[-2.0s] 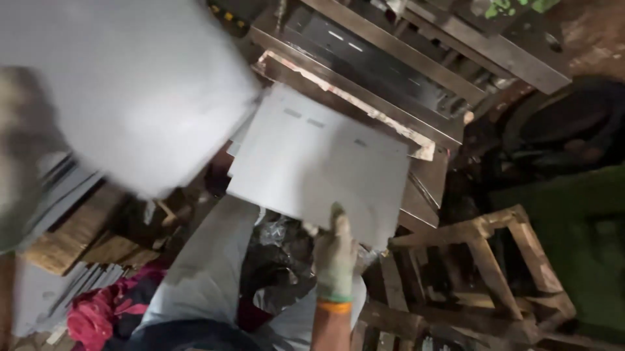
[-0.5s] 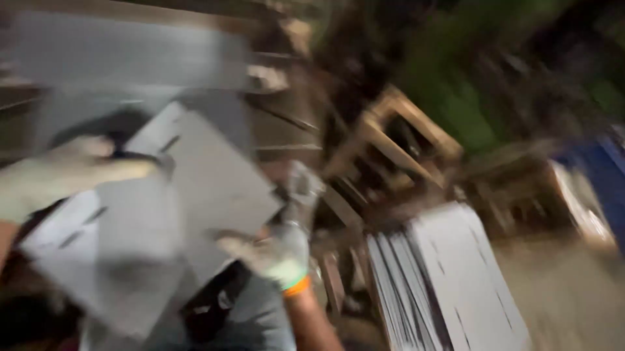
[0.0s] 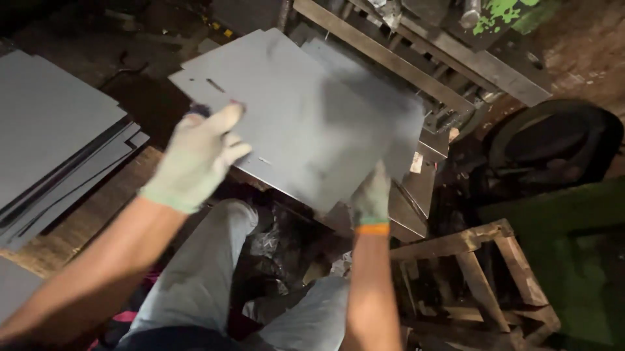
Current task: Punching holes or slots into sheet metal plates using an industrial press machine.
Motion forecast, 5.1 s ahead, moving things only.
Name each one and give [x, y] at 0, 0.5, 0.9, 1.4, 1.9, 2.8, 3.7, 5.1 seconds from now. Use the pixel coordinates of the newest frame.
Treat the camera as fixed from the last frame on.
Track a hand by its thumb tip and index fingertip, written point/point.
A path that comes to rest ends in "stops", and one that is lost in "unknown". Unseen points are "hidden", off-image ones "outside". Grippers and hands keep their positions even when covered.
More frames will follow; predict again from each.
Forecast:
gray sheet metal plate: [288, 117] [362, 105] [356, 102] [368, 115] [317, 184] [313, 176] hidden hidden
gray sheet metal plate: [376, 102] [299, 207] [282, 223] [263, 187] [346, 108] [349, 104] [305, 169] [278, 145]
gray sheet metal plate: hidden hidden hidden hidden hidden [50, 140] [18, 174] [355, 112]
left hand: [239, 110]/[242, 116] [345, 114]/[337, 116] [339, 110]/[328, 112] [259, 149]/[254, 161] [313, 108]/[308, 110] [328, 109]/[329, 111] [67, 208]/[54, 178] [348, 118]/[342, 123]
right hand: [372, 153]/[361, 150] [324, 262]/[320, 245] [315, 277]/[311, 261] [388, 174]/[363, 162] [324, 225]/[312, 228] [313, 213]/[291, 211] [335, 198]/[333, 189] [328, 221]/[311, 213]

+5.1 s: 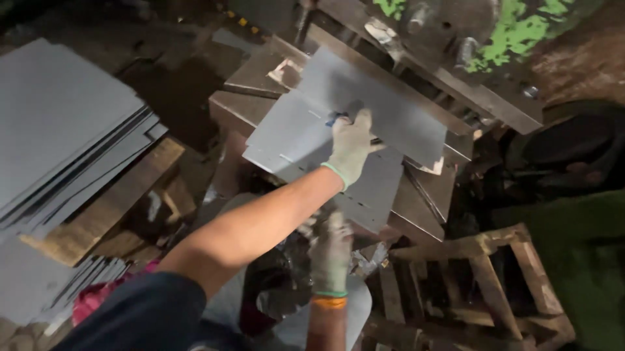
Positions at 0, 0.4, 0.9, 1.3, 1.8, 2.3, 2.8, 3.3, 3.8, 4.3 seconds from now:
gray sheet metal plate: [373, 109] [380, 112] [369, 125] [315, 225] [310, 209] [314, 224] [306, 139] [370, 108] [366, 109] [318, 168]
gray sheet metal plate: [54, 122] [54, 122] [30, 109] [296, 119] [376, 109] [382, 112] [395, 115] [304, 215] [300, 231] [292, 193]
left hand: [367, 114]/[359, 120] [187, 119]/[164, 119] [40, 135]/[35, 128] [259, 111]/[253, 131] [359, 114]/[350, 120] [361, 125]/[356, 128] [256, 109]/[265, 120] [359, 118]/[349, 121] [356, 115]/[351, 118] [265, 178]/[279, 156]
right hand: [342, 213]/[325, 205] [413, 138]/[388, 130] [374, 155]/[363, 150] [328, 247]/[326, 232] [312, 271]/[325, 252] [334, 285]/[335, 268] [389, 159]/[374, 154] [317, 272]/[313, 254] [318, 287]/[319, 269] [406, 177]/[379, 171]

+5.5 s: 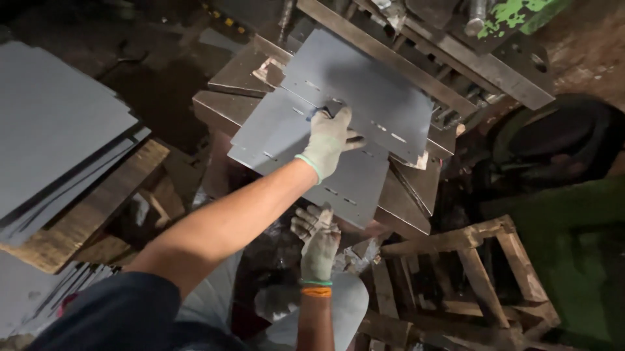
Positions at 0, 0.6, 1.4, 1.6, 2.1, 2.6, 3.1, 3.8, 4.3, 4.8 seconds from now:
gray sheet metal plate: [356, 98] [355, 95] [329, 191] [273, 134] stops
gray sheet metal plate: [49, 127] [49, 127] [211, 115] [325, 108] [350, 95] [355, 98] [366, 98] [291, 205] [292, 206] [303, 217]
gray sheet metal plate: hidden hidden hidden [32, 133] [32, 133] [32, 133] outside [323, 99] [357, 98] [371, 103]
left hand: [349, 110]/[345, 109] [145, 132]/[127, 135] [175, 118]/[186, 132] [305, 115]/[300, 119] [349, 107]/[344, 113] [344, 106]/[344, 109] [81, 194]/[46, 164] [293, 104]/[289, 108] [344, 104]/[338, 109] [348, 99]/[341, 108]
right hand: [328, 210]/[309, 208] [388, 112]/[364, 107] [296, 232]/[308, 205] [315, 216]/[311, 208] [319, 208]/[320, 198] [368, 163]/[352, 154] [377, 126]/[362, 119] [313, 244]/[312, 228] [301, 268]/[313, 251] [323, 271]/[335, 246]

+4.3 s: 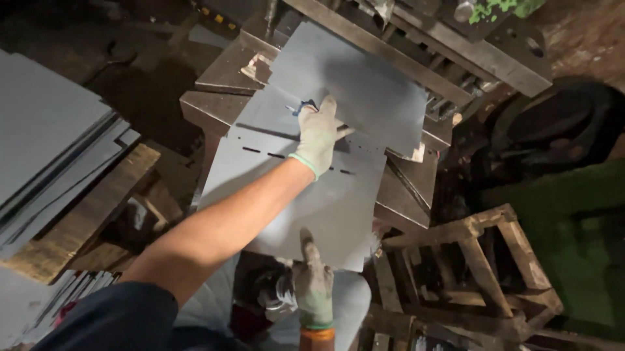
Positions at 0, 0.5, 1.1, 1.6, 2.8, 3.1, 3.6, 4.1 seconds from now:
gray sheet metal plate: [288, 200] [299, 210] [296, 111] [348, 87] [353, 183] [300, 165] [303, 155] [303, 155]
gray sheet metal plate: [347, 90] [360, 94] [395, 116] [270, 204] [299, 107] [346, 92] [353, 93] [357, 104]
left hand: [334, 96]/[329, 101] [337, 91]/[332, 100] [245, 100]/[242, 109] [334, 97]/[325, 99] [253, 92]/[255, 94] [329, 97]/[327, 100] [337, 97]/[333, 106] [234, 124]/[233, 130]
right hand: [299, 261]/[309, 243] [320, 263]/[331, 237] [351, 171]/[339, 167] [306, 264]/[298, 249] [341, 191]/[326, 188] [317, 216]/[309, 208] [325, 208]/[311, 200] [380, 148]/[351, 137]

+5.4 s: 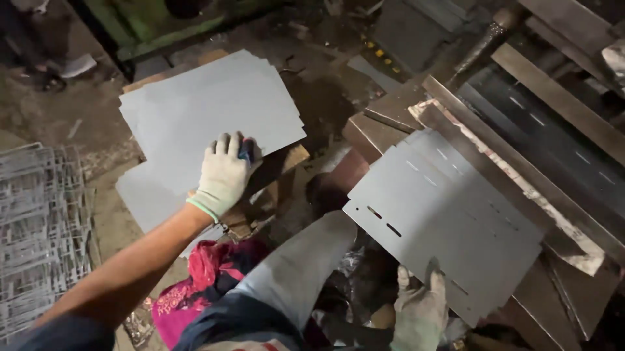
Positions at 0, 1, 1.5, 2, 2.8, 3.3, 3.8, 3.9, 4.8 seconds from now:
gray sheet metal plate: [213, 119] [568, 190] [548, 191] [544, 182] [436, 285] [431, 271] [431, 292] [438, 288] [553, 189]
gray sheet metal plate: hidden [295, 142] [295, 142] [198, 122] [534, 192] [565, 193] [578, 211] [578, 211] [413, 276]
left hand: [252, 161]/[245, 139] [530, 187]/[514, 188] [524, 184]/[512, 185] [292, 154]/[263, 140] [463, 169]/[450, 169] [522, 180]/[504, 181] [508, 222]/[481, 224] [453, 233]/[434, 226] [522, 186]/[513, 184]
right hand: [442, 277]/[433, 264] [435, 281]/[440, 271] [469, 292]/[442, 273] [583, 231]/[561, 209] [444, 335]/[440, 309] [432, 343]/[439, 324] outside/[459, 336] [500, 344]/[493, 314] [400, 334]/[399, 313]

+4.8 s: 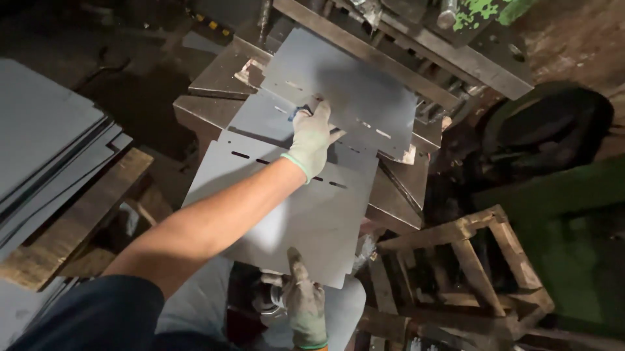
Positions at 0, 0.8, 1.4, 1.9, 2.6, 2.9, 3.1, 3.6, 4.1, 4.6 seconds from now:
gray sheet metal plate: [339, 95] [357, 95] [296, 163] [301, 155] [301, 155] [301, 155] hidden hidden hidden hidden
gray sheet metal plate: [273, 213] [260, 173] [340, 85] [345, 89] [347, 93] [336, 140] [308, 173] [294, 171] stops
gray sheet metal plate: hidden hidden [22, 126] [22, 126] [22, 126] outside outside [327, 106] [345, 103] [334, 111]
left hand: [326, 102]/[323, 104] [239, 137]/[246, 148] [330, 97]/[325, 99] [334, 106]/[331, 105] [56, 173]/outside [46, 205]/[28, 177] outside [311, 116]/[305, 122] [332, 112]/[325, 116] [272, 116]/[275, 123]
right hand: [294, 265]/[288, 250] [381, 156]/[355, 152] [320, 214]/[304, 210] [326, 207]/[304, 215] [362, 116]/[347, 111] [337, 176]/[327, 167] [319, 206]/[312, 194] [301, 238]/[300, 217] [313, 214]/[305, 207] [366, 151]/[350, 134]

